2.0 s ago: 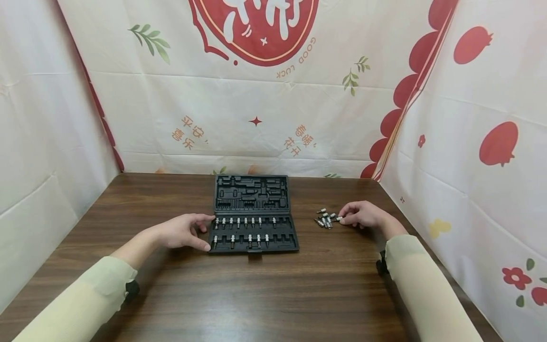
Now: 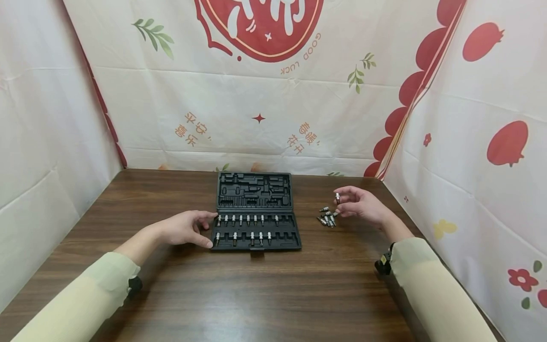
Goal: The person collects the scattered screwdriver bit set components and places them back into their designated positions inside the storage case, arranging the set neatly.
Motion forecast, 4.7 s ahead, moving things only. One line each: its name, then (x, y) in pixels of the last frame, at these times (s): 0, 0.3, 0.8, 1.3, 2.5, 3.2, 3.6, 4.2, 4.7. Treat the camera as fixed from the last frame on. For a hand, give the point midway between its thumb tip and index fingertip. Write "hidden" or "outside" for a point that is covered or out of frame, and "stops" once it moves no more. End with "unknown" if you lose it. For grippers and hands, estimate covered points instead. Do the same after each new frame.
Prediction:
silver screwdriver bit socket: (338, 198) (333, 197) (315, 199) (300, 199) (274, 211) (271, 215) stops
right hand: (344, 200) (340, 200) (322, 200) (307, 200) (282, 213) (278, 217) (280, 214) (278, 217) (277, 211)

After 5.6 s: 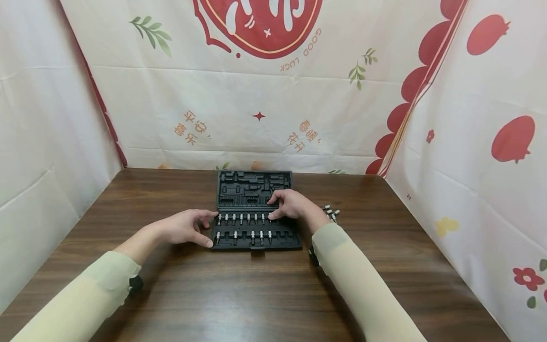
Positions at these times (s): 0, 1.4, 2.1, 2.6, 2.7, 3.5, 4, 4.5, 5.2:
right hand: (277, 211) (274, 210) (286, 201) (303, 200) (306, 200) (346, 202) (350, 206) (346, 212) (346, 215)

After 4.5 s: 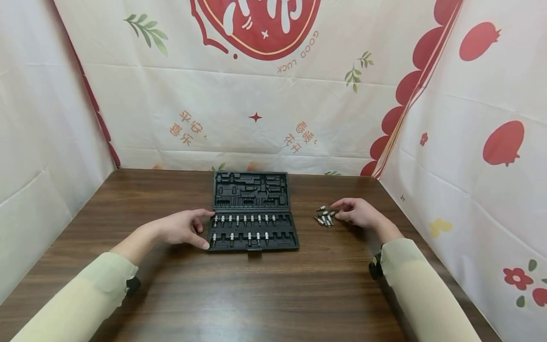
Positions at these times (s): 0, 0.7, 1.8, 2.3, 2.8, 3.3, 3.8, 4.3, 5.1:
silver screwdriver bit socket: (332, 213) (332, 215) (332, 206) (306, 209) (284, 214) (280, 217) stops
right hand: (342, 212) (342, 216) (339, 203) (315, 207) (293, 213) (289, 215) stops

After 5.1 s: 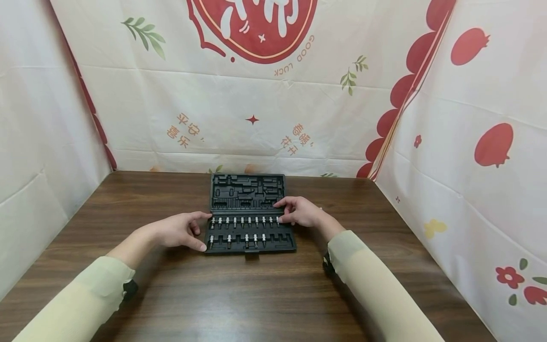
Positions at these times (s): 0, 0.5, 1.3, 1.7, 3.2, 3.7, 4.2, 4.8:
silver screwdriver bit socket: (326, 220) (326, 220) (326, 220) (326, 220) (328, 220) (331, 221) (329, 214) (317, 206)
right hand: (285, 213) (285, 213) (319, 206) (332, 208) (336, 221) (338, 220) (337, 214) (325, 205)

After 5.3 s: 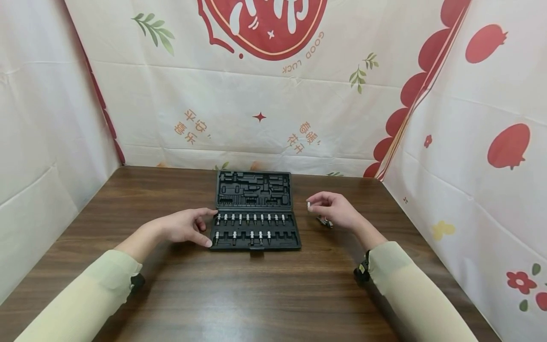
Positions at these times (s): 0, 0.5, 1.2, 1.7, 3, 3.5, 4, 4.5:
silver screwdriver bit socket: (309, 206) (298, 210) (293, 214) (290, 217) stops
right hand: (318, 206) (306, 209) (301, 213) (298, 215) (296, 212) (296, 212) (315, 199) (340, 209)

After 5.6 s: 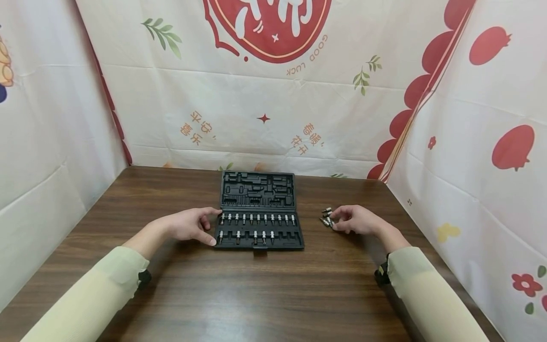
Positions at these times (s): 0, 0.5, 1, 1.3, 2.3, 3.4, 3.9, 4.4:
silver screwdriver bit socket: (332, 224) (336, 225) (340, 222) (338, 212) (304, 204) (250, 214) (235, 226) (229, 231)
right hand: (341, 223) (344, 225) (348, 222) (345, 211) (312, 203) (258, 214) (243, 224) (238, 231)

